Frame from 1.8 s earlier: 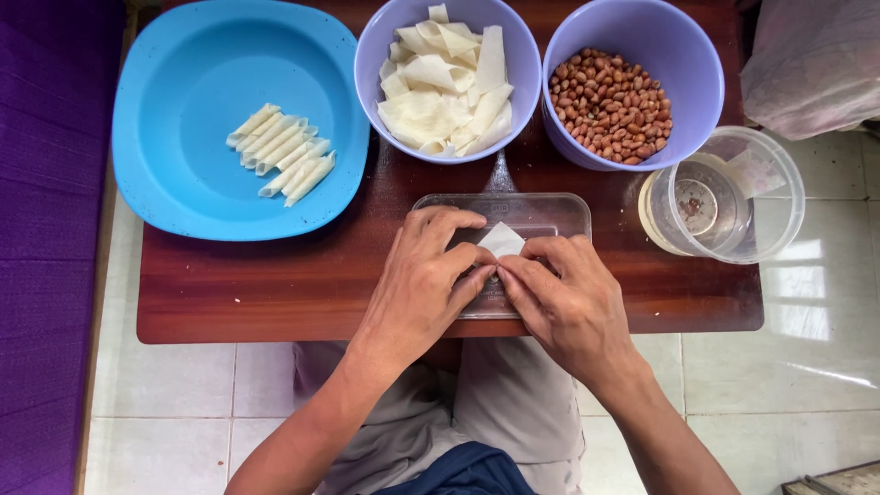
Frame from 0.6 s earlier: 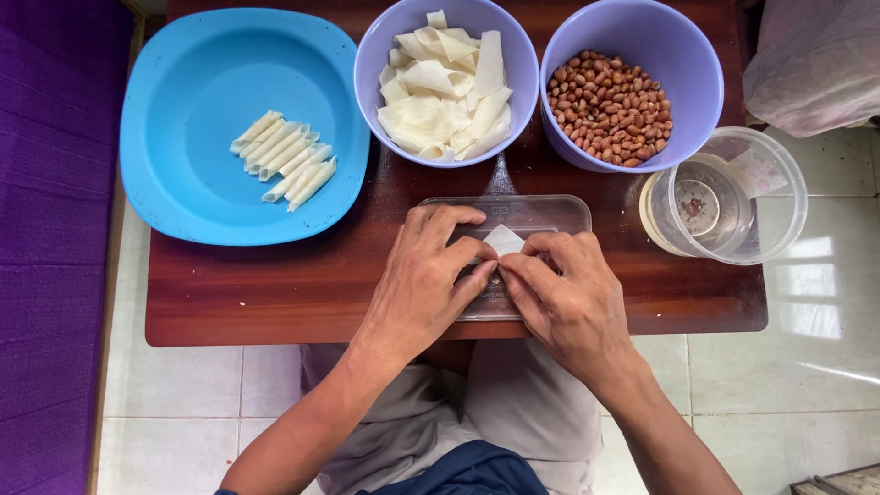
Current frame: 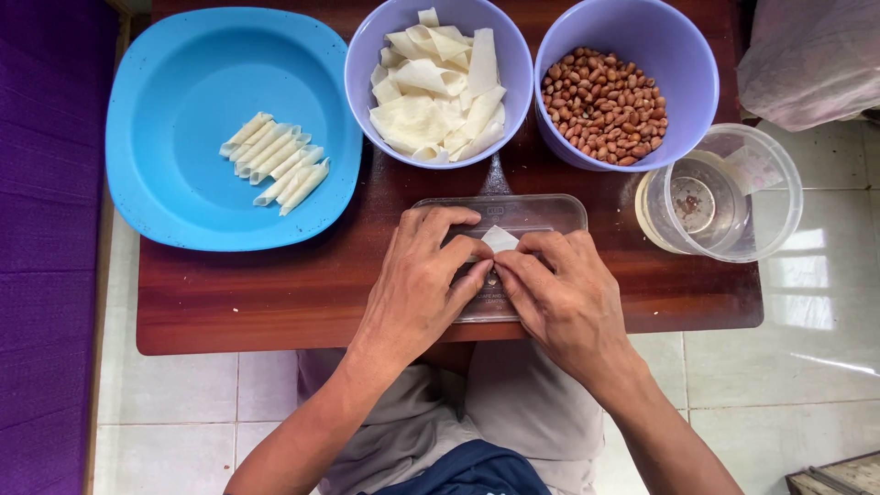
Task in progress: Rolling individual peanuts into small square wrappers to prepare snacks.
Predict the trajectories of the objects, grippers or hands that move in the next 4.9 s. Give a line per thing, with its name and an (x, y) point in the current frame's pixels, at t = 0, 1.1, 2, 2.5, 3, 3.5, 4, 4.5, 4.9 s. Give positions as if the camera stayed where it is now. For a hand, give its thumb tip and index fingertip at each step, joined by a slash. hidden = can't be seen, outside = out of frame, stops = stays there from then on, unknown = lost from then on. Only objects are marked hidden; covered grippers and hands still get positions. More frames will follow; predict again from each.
white square wrapper with a peanut: (498, 242) (498, 238) (494, 235) (481, 235) (415, 262) (354, 294) (325, 288) (318, 305) (198, 132)
left hand: (488, 261)/(485, 256) (491, 256)/(486, 252) (486, 247)/(482, 243) (455, 231)/(457, 213) (405, 298)/(393, 280) (332, 329)/(317, 303) (310, 321)/(309, 308) (317, 341)/(310, 322) (173, 159)/(191, 155)
right hand: (504, 264)/(501, 259) (507, 251)/(503, 247) (507, 244)/(498, 238) (501, 228)/(501, 229) (423, 278)/(415, 270) (373, 313)/(353, 304) (342, 316)/(328, 317) (310, 334)/(298, 325) (251, 201)/(236, 189)

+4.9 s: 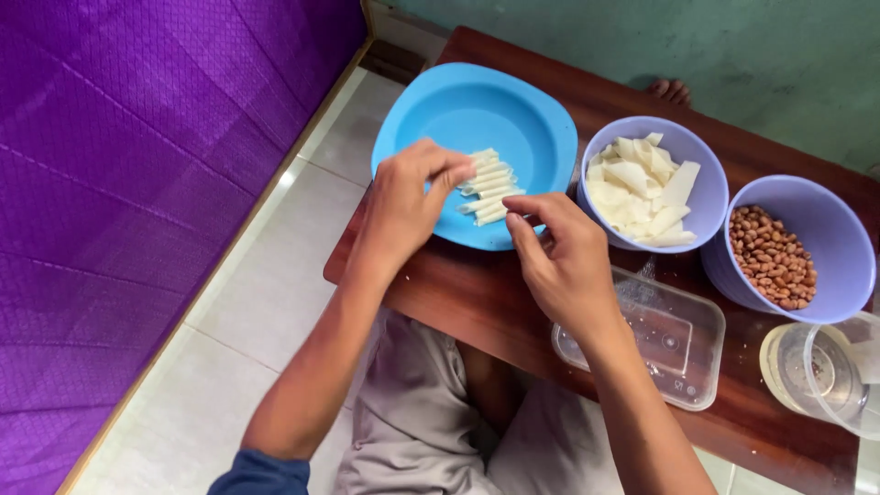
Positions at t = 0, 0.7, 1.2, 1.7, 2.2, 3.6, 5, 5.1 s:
left hand: (470, 167)/(473, 169) (474, 144)/(478, 147) (471, 142)/(474, 148) (474, 143)/(477, 149) (465, 118)/(461, 115) (685, 410)/(691, 363) (575, 376)/(577, 291) (590, 377)/(596, 289)
right hand: (511, 216)/(503, 204) (501, 197)/(490, 187) (507, 196)/(494, 188) (551, 201)/(534, 190) (664, 299)/(656, 279) (751, 385)/(734, 360) (614, 359)/(606, 286) (627, 374)/(624, 305)

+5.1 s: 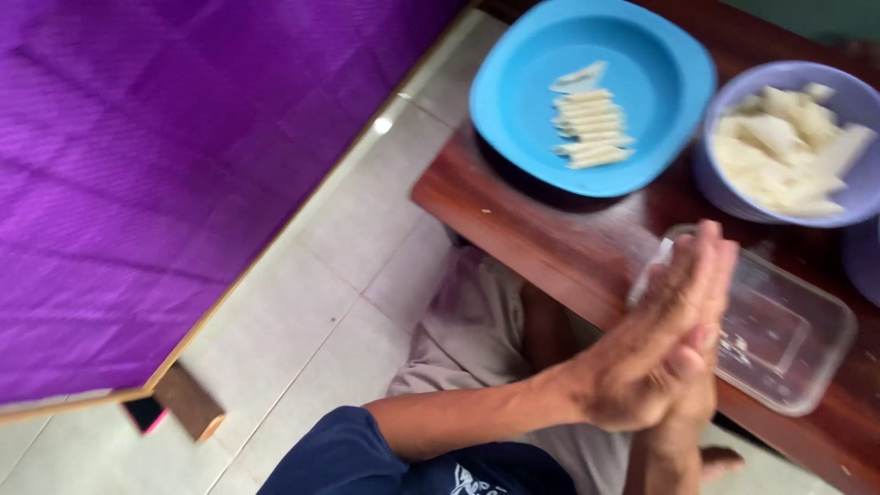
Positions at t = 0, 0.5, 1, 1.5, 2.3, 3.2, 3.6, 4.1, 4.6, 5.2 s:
clear rectangular plastic lid: (743, 319) (743, 319) (743, 319) (744, 313) (723, 338) (770, 451) outside (654, 435) (668, 455) (728, 491)
left hand: (654, 316)/(686, 223) (706, 274)/(758, 195) (668, 292)/(690, 255) (663, 291)/(681, 243) (637, 304)/(670, 265) (707, 347)/(734, 329) (754, 354)/(781, 298) (746, 458)/(807, 433) (754, 478)/(811, 449) outside
right hand: (701, 328)/(717, 256) (660, 388)/(666, 316) (697, 368)/(703, 335) (716, 301)/(740, 265) (725, 459)/(694, 441) outside outside outside/(665, 488) outside outside

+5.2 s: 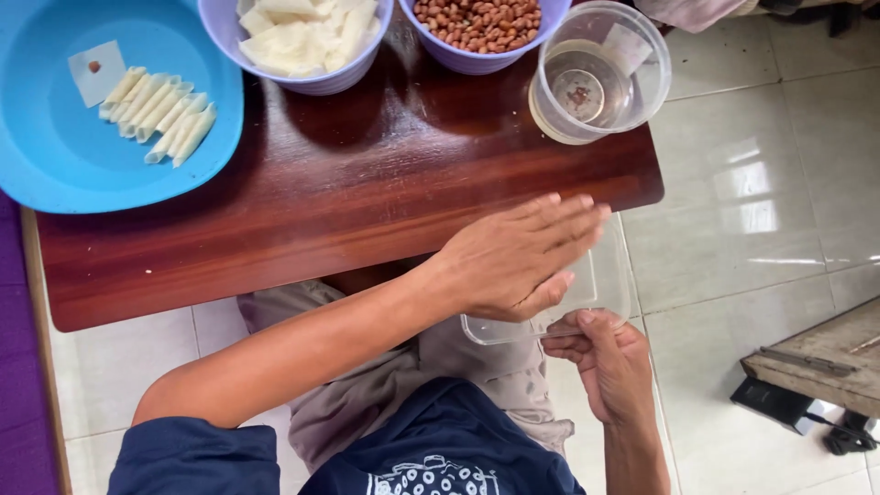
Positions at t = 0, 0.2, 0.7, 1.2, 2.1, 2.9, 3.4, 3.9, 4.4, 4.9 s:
clear rectangular plastic lid: (545, 279) (567, 276) (588, 279) (622, 61) outside (469, 151) outside outside outside (632, 19)
left hand: (563, 278)/(594, 224) (554, 216)/(594, 168) (399, 183)/(409, 128) (339, 115)/(388, 65) (371, 26)/outside (496, 243)/(486, 132) (557, 132)/(552, 3) (493, 80)/outside (447, 55)/(454, 21) (395, 88)/(404, 33)
right hand: (588, 316)/(571, 324) (613, 317)/(594, 322) (639, 321)/(621, 327) (679, 144)/(654, 148) (603, 16)/outside (523, 222)/(507, 213) (596, 38)/(585, 9) (638, 23)/outside (588, 58)/(592, 24) (632, 133)/(618, 116)

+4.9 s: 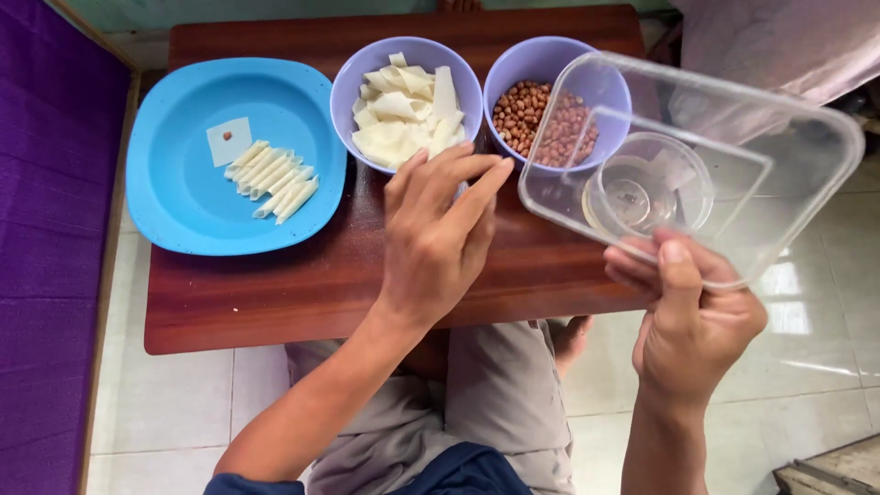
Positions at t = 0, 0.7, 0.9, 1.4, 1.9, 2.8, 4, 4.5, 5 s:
clear rectangular plastic lid: (677, 165) (509, 262) (507, 267) (569, 262) (644, 137) (536, 257) (455, 237) stops
left hand: (491, 197)/(507, 162) (496, 308)/(485, 249) (504, 320)/(502, 261) (412, 252)/(431, 215) (458, 241)/(464, 203) (395, 258)/(410, 234) (404, 266)/(382, 219) (405, 265)/(389, 226) (403, 265)/(390, 227)
right hand: (676, 248)/(663, 233) (546, 304)/(529, 298) (544, 310)/(529, 306) (599, 322)/(586, 312) (649, 204)/(651, 183) (568, 311)/(555, 301) (432, 254)/(419, 211) (487, 250)/(467, 215) (491, 260)/(486, 230)

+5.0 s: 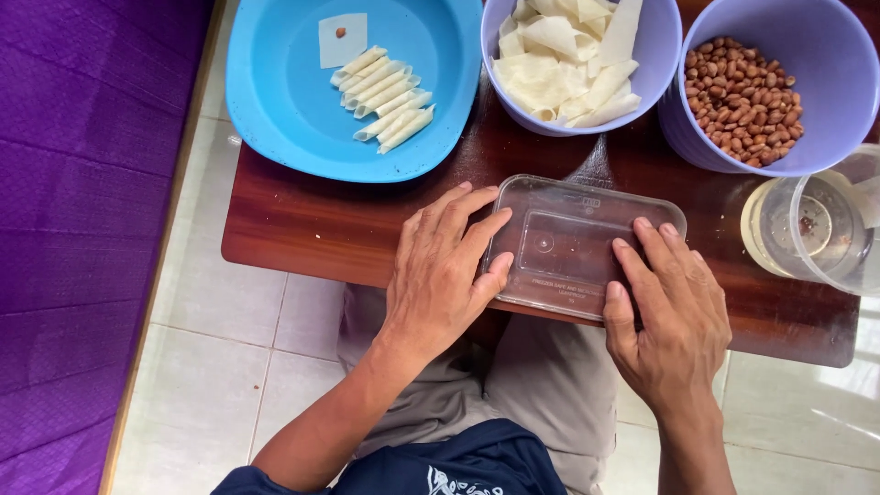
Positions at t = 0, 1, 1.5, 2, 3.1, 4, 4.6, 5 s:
clear rectangular plastic lid: (583, 250) (576, 248) (577, 251) (576, 258) (582, 269) (585, 269) (579, 266) (571, 255)
left hand: (506, 260)/(504, 213) (497, 257)/(499, 214) (510, 233)/(497, 174) (544, 197)/(531, 178) (528, 201)/(528, 199) (507, 189)/(526, 166) (512, 203)/(526, 182) (506, 202)/(519, 184)
right hand: (616, 281)/(620, 242) (531, 297)/(535, 254) (542, 275)/(552, 232) (542, 278)/(547, 237) (581, 208)/(580, 196) (553, 274)/(572, 223) (553, 253)/(563, 210) (537, 262)/(542, 223)

